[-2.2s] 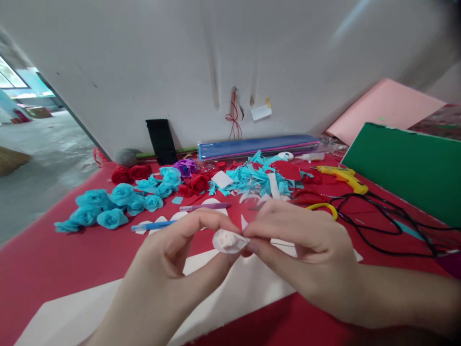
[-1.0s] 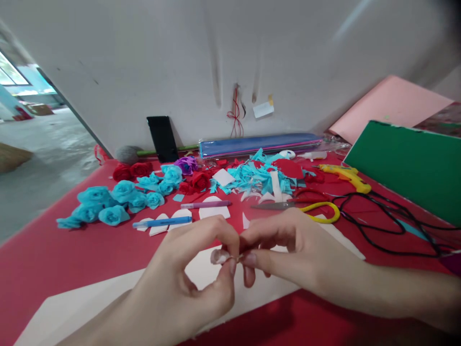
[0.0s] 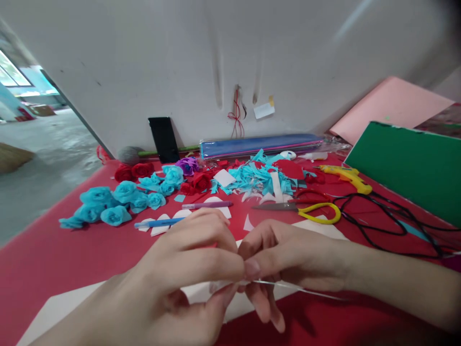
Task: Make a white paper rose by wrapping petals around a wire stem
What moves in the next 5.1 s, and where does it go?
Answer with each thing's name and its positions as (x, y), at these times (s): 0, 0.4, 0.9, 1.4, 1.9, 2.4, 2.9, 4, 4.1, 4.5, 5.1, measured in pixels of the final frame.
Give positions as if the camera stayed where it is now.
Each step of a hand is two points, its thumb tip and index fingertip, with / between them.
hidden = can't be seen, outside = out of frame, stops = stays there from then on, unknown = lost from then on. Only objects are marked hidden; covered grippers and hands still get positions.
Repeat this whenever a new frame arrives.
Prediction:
white paper rose on a wire stem: (222, 285) (225, 277) (236, 245) (239, 251) (241, 248) (240, 251) (245, 254) (255, 274) (255, 277) (252, 286) (249, 288)
left hand: (215, 276)/(250, 294) (213, 279)/(241, 285) (222, 245)/(223, 244) (222, 253)/(230, 270) (226, 244)/(234, 262) (203, 284)/(208, 274) (198, 268)/(207, 271) (224, 262)/(245, 277) (227, 262)/(244, 284) (226, 265)/(234, 285) (229, 263)/(234, 294)
right hand: (242, 274)/(244, 292) (242, 289)/(242, 295) (243, 247)/(236, 272) (246, 257)/(245, 286) (248, 254)/(243, 280) (244, 260)/(238, 297) (250, 262)/(227, 290) (264, 257)/(245, 262) (264, 259)/(246, 264) (262, 264)/(244, 269) (260, 265)/(243, 270)

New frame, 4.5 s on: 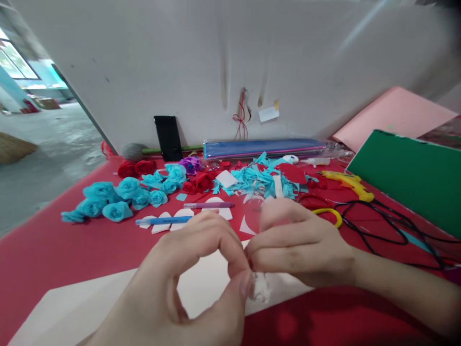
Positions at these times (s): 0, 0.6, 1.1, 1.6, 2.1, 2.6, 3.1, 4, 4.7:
white paper rose on a wire stem: (260, 287) (257, 289) (255, 241) (252, 268) (253, 281) (257, 279) (255, 266) (244, 235) (240, 228)
left hand: (232, 265)/(242, 286) (237, 263)/(241, 294) (230, 236)/(246, 245) (252, 266)/(264, 268) (271, 292)/(259, 290) (271, 285)/(257, 283) (279, 277)/(256, 274) (245, 238)/(259, 252) (247, 228)/(252, 238)
right hand: (271, 265)/(250, 270) (269, 266)/(249, 271) (257, 240)/(248, 256) (256, 276)/(266, 305) (266, 296)/(261, 300) (269, 288)/(262, 313) (271, 284)/(262, 300) (249, 242)/(240, 260) (252, 230)/(245, 265)

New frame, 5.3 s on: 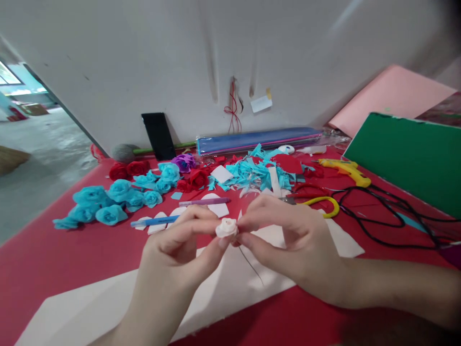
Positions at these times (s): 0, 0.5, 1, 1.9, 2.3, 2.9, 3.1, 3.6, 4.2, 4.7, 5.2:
white paper rose on a wire stem: (227, 229) (230, 233) (231, 235) (249, 240) (244, 236) (245, 241) (251, 252) (244, 242) (212, 232) (177, 218) (177, 217)
blue pen: (158, 221) (158, 221) (158, 221) (158, 221) (158, 221) (158, 221) (158, 221) (158, 221) (158, 221) (139, 232) (141, 230)
left hand: (228, 235)/(233, 234) (231, 236)/(238, 240) (231, 239)/(233, 253) (230, 245)/(239, 237) (231, 245)/(238, 248) (231, 244)/(238, 255) (236, 255)/(239, 267) (231, 247)/(235, 254) (143, 223)/(144, 221) (145, 227)/(145, 223) (146, 228)/(146, 222)
right hand: (241, 236)/(235, 234) (246, 231)/(238, 240) (239, 250)/(242, 259) (248, 244)/(241, 261) (237, 242)/(230, 268) (235, 254)/(236, 266) (239, 259)/(232, 272) (238, 250)/(222, 267) (208, 239)/(213, 250) (167, 228)/(175, 227) (169, 221)/(172, 222)

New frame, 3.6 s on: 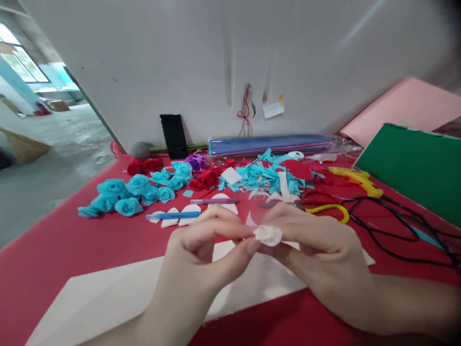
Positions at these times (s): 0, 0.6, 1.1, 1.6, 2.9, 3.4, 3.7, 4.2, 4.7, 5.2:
white paper rose on a wire stem: (268, 235) (230, 227) (192, 213) (191, 213) (190, 213) (190, 213) (190, 212) (184, 204) (219, 175) (259, 168)
white paper petal: hidden hidden hidden hidden hidden (171, 220) (166, 210) (162, 205) (181, 182) (228, 171)
left hand: (255, 239)/(261, 244) (160, 216)/(160, 214) (160, 221)/(160, 216) (161, 221)/(161, 216) (168, 222)/(168, 214) (168, 221)/(168, 211) (167, 219)/(165, 205) (162, 213)/(161, 201) (169, 178)/(167, 182) (232, 188)/(219, 172)
right hand: (262, 241)/(251, 253) (227, 233)/(230, 244) (184, 222)/(190, 222) (184, 216)/(186, 217) (185, 215)/(189, 219) (185, 216)/(186, 217) (185, 218)/(188, 219) (182, 216)/(183, 216) (208, 190)/(206, 193) (246, 187)/(240, 194)

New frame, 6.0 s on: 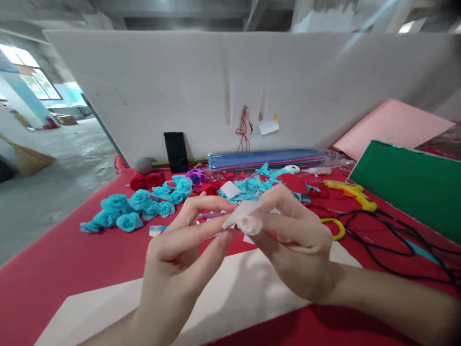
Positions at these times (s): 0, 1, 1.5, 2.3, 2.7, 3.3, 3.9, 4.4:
white paper rose on a wire stem: (250, 225) (242, 204) (244, 207) (246, 201) (240, 217) (236, 230) (229, 217) (231, 225)
white paper petal: (241, 212) (234, 193) (234, 193) (235, 193) (227, 210) (226, 225) (225, 220) (225, 228)
left hand: (226, 232)/(245, 225) (230, 221)/(240, 203) (230, 220)/(242, 201) (221, 217)/(243, 203) (223, 222)/(241, 215) (230, 244)/(245, 235) (230, 226)/(237, 229) (232, 232)/(235, 249)
right hand: (245, 222)/(227, 230) (236, 211)/(234, 216) (236, 212)/(243, 199) (238, 214)/(238, 216) (232, 231)/(226, 223) (230, 253)/(230, 247) (225, 237)/(220, 230) (228, 245)/(226, 249)

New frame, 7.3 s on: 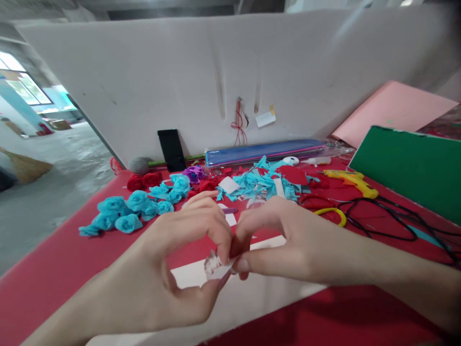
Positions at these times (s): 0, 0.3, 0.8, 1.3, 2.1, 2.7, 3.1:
white paper rose on a wire stem: (215, 264) (211, 257) (211, 241) (209, 241) (209, 250) (211, 248) (209, 245)
white paper petal: (220, 272) (215, 262) (214, 245) (212, 245) (210, 251) (212, 249) (210, 246)
left hand: (213, 264)/(223, 271) (216, 250)/(214, 257) (218, 246)/(216, 249) (218, 244)/(214, 248) (215, 248)/(216, 249) (216, 243)/(222, 249) (211, 240)/(219, 247)
right hand: (238, 265)/(234, 279) (235, 253)/(223, 267) (241, 248)/(228, 252) (240, 243)/(228, 250) (247, 260)/(238, 262) (240, 251)/(228, 247) (240, 250)/(230, 247)

